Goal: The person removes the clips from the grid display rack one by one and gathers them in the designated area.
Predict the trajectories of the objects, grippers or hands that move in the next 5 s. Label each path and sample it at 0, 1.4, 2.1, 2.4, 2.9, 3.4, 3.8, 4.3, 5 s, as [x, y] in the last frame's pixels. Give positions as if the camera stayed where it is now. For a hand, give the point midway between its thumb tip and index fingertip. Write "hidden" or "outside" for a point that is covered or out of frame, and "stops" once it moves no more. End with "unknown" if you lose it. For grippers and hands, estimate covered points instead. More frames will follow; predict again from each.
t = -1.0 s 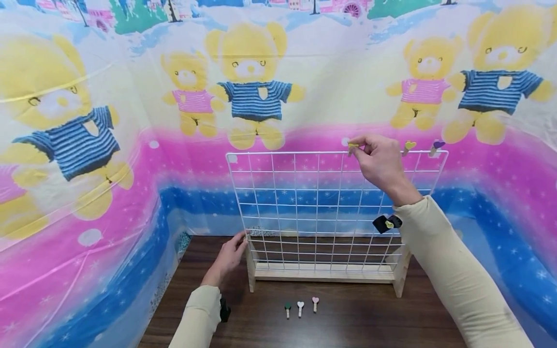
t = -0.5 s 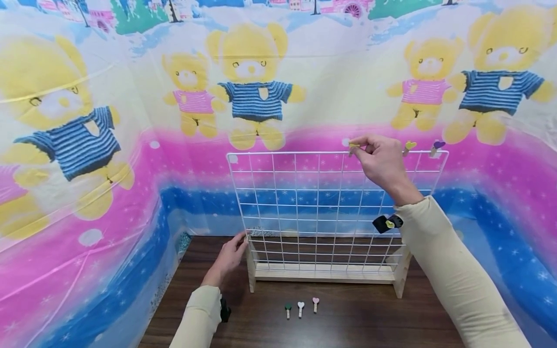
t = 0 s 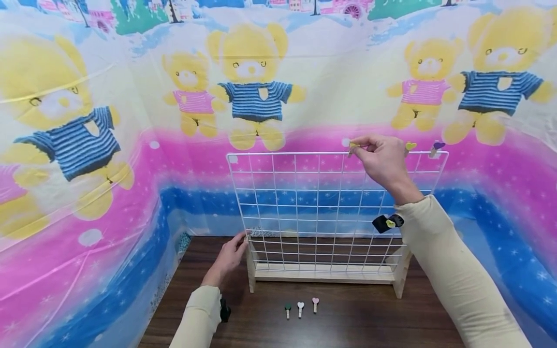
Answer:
yellow heart clip: [353, 148] [351, 200] [339, 269] [335, 291] [332, 306] stops
right hand: [341, 146] [338, 199] [328, 262] [325, 283] [323, 298] [323, 298] [322, 296] [321, 296] [331, 276]

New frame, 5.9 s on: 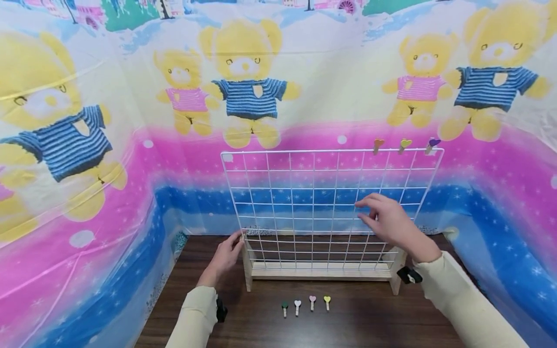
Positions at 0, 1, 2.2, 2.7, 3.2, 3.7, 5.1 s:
orange heart clip: [378, 145] [378, 145] [377, 145] [376, 147] [377, 147] [388, 132] [357, 230]
right hand: [346, 210] [368, 144] [362, 146] [362, 146] [364, 145] [375, 130] [346, 227]

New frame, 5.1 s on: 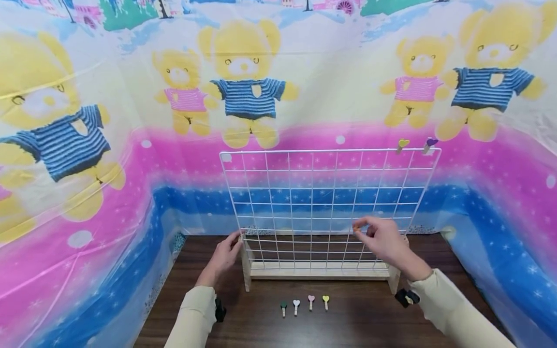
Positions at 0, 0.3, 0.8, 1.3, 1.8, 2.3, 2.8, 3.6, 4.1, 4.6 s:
orange heart clip: [356, 230] [348, 261] [344, 295] [344, 308] [344, 309] [343, 305] stops
right hand: [344, 227] [335, 257] [332, 288] [333, 299] [333, 300] [333, 296] [333, 295] [338, 287] [351, 257] [367, 219]

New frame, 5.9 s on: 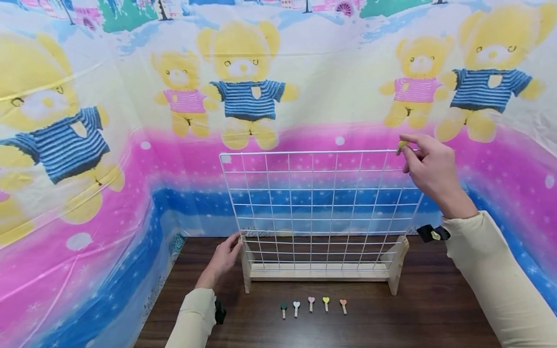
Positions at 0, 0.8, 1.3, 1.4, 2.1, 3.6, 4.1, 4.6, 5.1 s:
yellow heart clip: [402, 146] [401, 147] [403, 144] [404, 146] [400, 185] [374, 280] [368, 297] [364, 303] [362, 304]
right hand: [388, 142] [386, 147] [390, 143] [390, 146] [386, 182] [362, 272] [357, 289] [353, 295] [351, 297]

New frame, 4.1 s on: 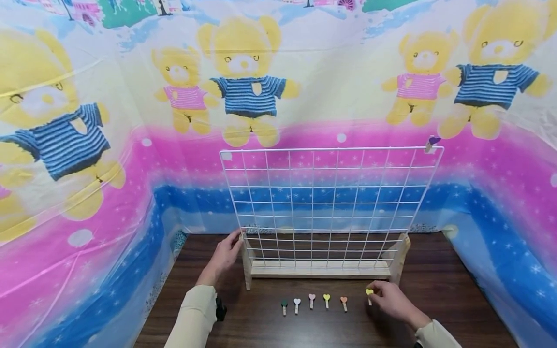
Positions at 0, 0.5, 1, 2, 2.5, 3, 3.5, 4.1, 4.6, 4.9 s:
right hand: [357, 287] [354, 293] [352, 295] [352, 291] [356, 279] [367, 255] [384, 223] [405, 177] [423, 149] [423, 139]

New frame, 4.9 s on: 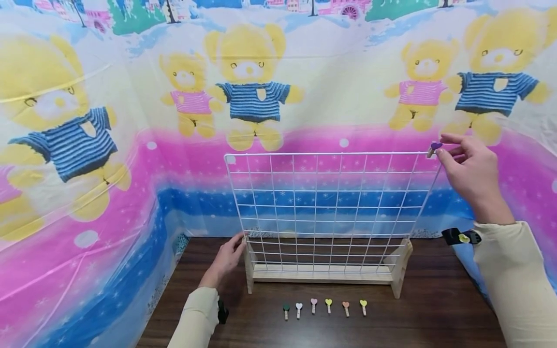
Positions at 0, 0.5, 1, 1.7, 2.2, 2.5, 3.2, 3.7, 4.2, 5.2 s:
purple heart clip: [434, 148] [434, 148] [434, 150] [435, 150] [437, 160] [424, 181] [404, 220] [387, 247] [380, 269] [378, 302]
right hand: [425, 144] [418, 146] [419, 147] [425, 144] [422, 157] [408, 180] [387, 216] [374, 242] [366, 262] [366, 295]

